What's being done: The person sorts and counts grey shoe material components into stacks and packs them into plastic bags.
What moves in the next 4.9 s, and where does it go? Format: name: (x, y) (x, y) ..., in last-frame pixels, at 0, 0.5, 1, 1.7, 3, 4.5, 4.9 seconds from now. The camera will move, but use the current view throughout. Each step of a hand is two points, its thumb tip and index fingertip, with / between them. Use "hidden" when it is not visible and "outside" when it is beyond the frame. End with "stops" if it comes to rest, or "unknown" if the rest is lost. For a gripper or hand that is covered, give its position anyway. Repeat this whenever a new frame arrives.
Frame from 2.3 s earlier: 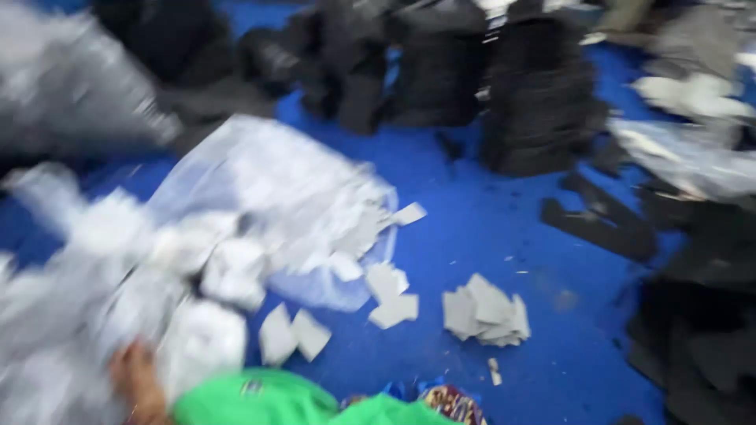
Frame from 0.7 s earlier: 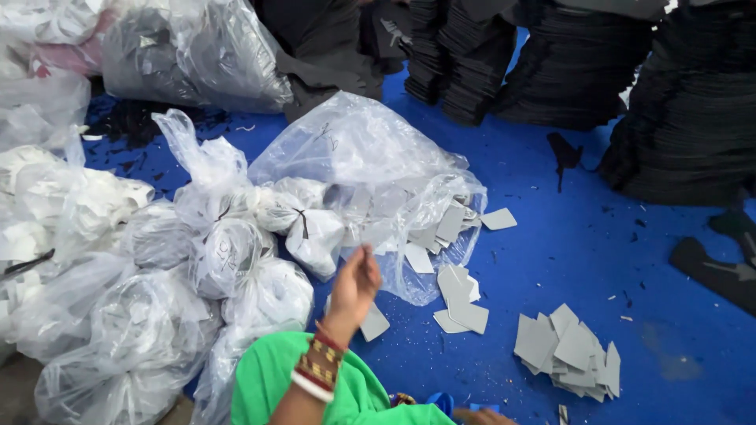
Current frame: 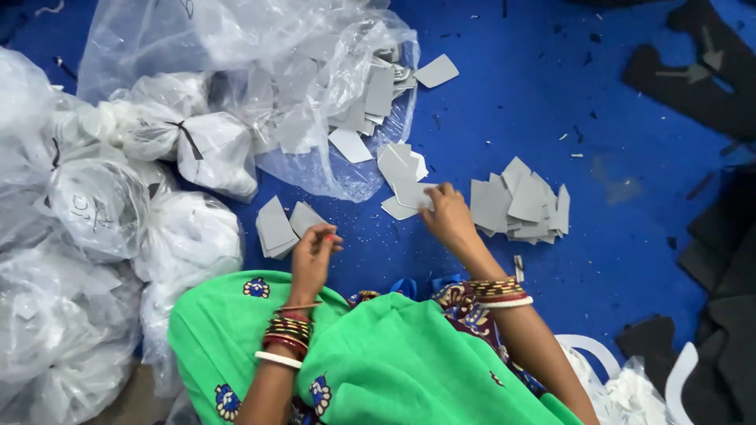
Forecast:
grey shoe piece: (416, 196) (413, 195) (406, 219) (423, 216) (423, 216) (410, 209) (322, 201)
small stack of grey shoe pieces: hidden hidden hidden hidden hidden (368, 232) (386, 254)
left hand: (325, 235)/(330, 228) (366, 243)/(373, 239) (322, 191)/(340, 178) unknown
right hand: (420, 211)/(424, 192) (415, 207)/(423, 195) (407, 224)/(416, 207) (421, 248)/(423, 238) (477, 228)/(483, 216) (418, 217)/(415, 212) (361, 214)/(360, 194)

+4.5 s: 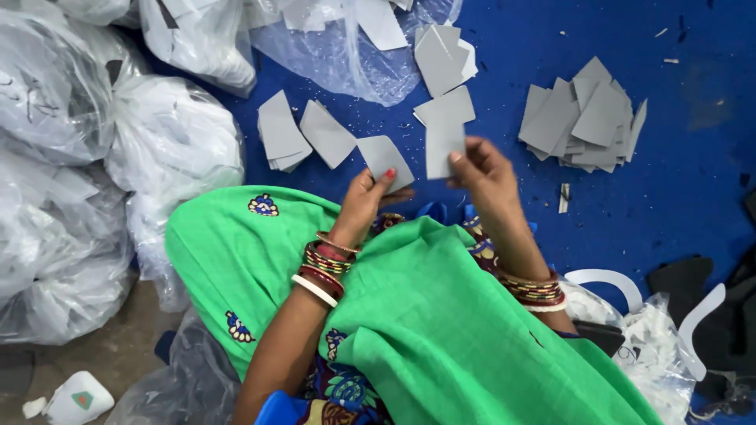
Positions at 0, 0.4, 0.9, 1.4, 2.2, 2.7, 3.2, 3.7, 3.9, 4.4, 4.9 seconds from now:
grey shoe piece: (444, 149) (334, 127) stops
small stack of grey shoe pieces: (385, 162) (402, 185) (440, 175) (436, 181) (431, 191) (431, 185) (399, 174) (398, 183) (399, 180) (405, 184) (398, 191)
grey shoe piece: (444, 107) (444, 107) (444, 107) (468, 120) (440, 163) (442, 174) hidden hidden hidden hidden hidden
grey shoe piece: (438, 61) (438, 61) (438, 61) (438, 61) (438, 61) (438, 61) (438, 61) (454, 82) (462, 97) (399, 163) hidden
left hand: (394, 173)/(404, 168) (410, 186)/(415, 176) (423, 187)/(426, 172) (419, 186)/(425, 179) (416, 174)/(433, 161) (413, 166)/(435, 155) (398, 161)/(400, 132) (382, 151)/(409, 142) (382, 149)/(408, 138) (408, 163)/(413, 134) (385, 151)/(410, 160)
right hand: (451, 156)/(447, 147) (379, 144)/(380, 117) (452, 182)/(460, 169) (477, 128)/(482, 98) (455, 174)/(448, 160) (451, 177)/(459, 159) (510, 101)/(527, 87) (467, 104)/(471, 96) (471, 119)/(475, 117) (434, 177)/(440, 174) (438, 145)/(443, 108)

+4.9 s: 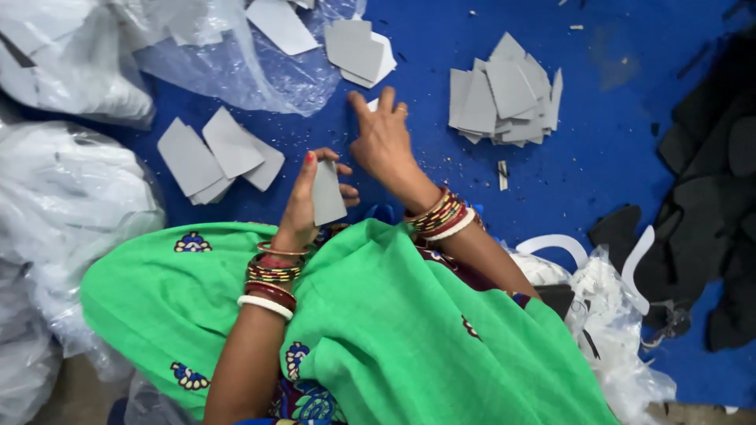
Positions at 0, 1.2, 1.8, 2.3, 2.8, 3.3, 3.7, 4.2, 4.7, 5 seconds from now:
pale grey shoe piece: (376, 109) (492, 112) hidden hidden hidden hidden hidden hidden hidden hidden
grey shoe piece: (356, 51) (333, 167) hidden hidden hidden hidden hidden hidden hidden hidden
grey shoe piece: hidden (357, 52) (422, 91) (517, 112) hidden hidden hidden hidden hidden hidden
pale grey shoe piece: hidden (386, 66) (386, 66) (383, 67) (472, 103) (508, 98) hidden hidden hidden hidden
pale grey shoe piece: hidden hidden (371, 47) (371, 47) (371, 47) (362, 59) (430, 78) hidden hidden hidden
bunch of grey shoe pieces: hidden hidden hidden hidden hidden hidden hidden hidden outside (335, 58)
left hand: (304, 155)/(334, 158) (293, 156)/(319, 131) (307, 158)/(335, 161) (300, 156)/(328, 143) (310, 154)/(340, 142) (308, 156)/(339, 145) (313, 155)/(347, 145) (312, 153)/(344, 152) (300, 158)/(333, 157) (306, 154)/(336, 152)
right hand: (361, 138)/(357, 100) (354, 149)/(361, 127) (439, 88)/(453, 79) (367, 87)/(397, 66) (478, 109)/(477, 94) (371, 87)/(371, 38) (477, 115)/(475, 113) outside outside (346, 107)/(353, 33)

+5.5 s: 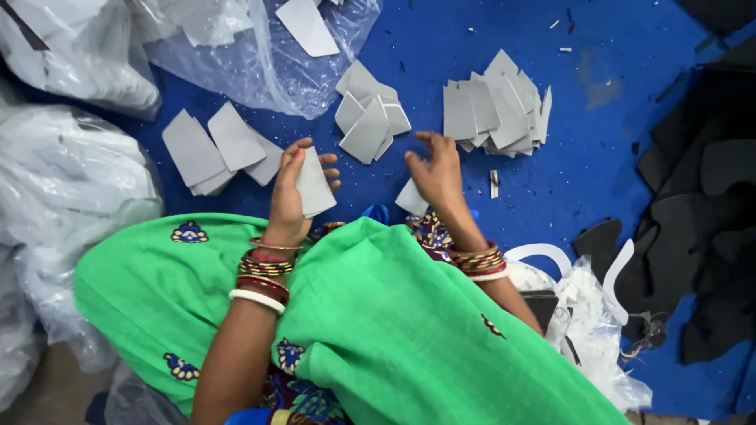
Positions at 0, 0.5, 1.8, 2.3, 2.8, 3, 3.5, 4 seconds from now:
small stack of grey shoe pieces: (313, 182) (348, 181) (321, 175) (321, 177) (322, 180) (329, 182) (325, 182) (323, 177)
grey shoe piece: (412, 197) (379, 194) hidden hidden hidden hidden hidden hidden
pale grey shoe piece: hidden hidden (363, 125) (364, 133) (321, 170) (326, 167) hidden hidden
grey shoe piece: hidden hidden (348, 107) (348, 107) (348, 107) (356, 115) (361, 132) (362, 153)
left hand: (297, 154)/(311, 143) (350, 167)/(357, 145) (293, 142)/(318, 132) (306, 146)/(315, 127) (286, 148)/(316, 119) (292, 145)/(312, 118) (297, 144)/(327, 143) (291, 146)/(314, 130)
right hand: (408, 155)/(417, 133) (387, 171)/(388, 148) (433, 117)/(457, 89) (382, 128)/(394, 125) (338, 144)/(343, 131) (360, 143)/(375, 108) (367, 149)/(375, 130) (375, 160)/(379, 154)

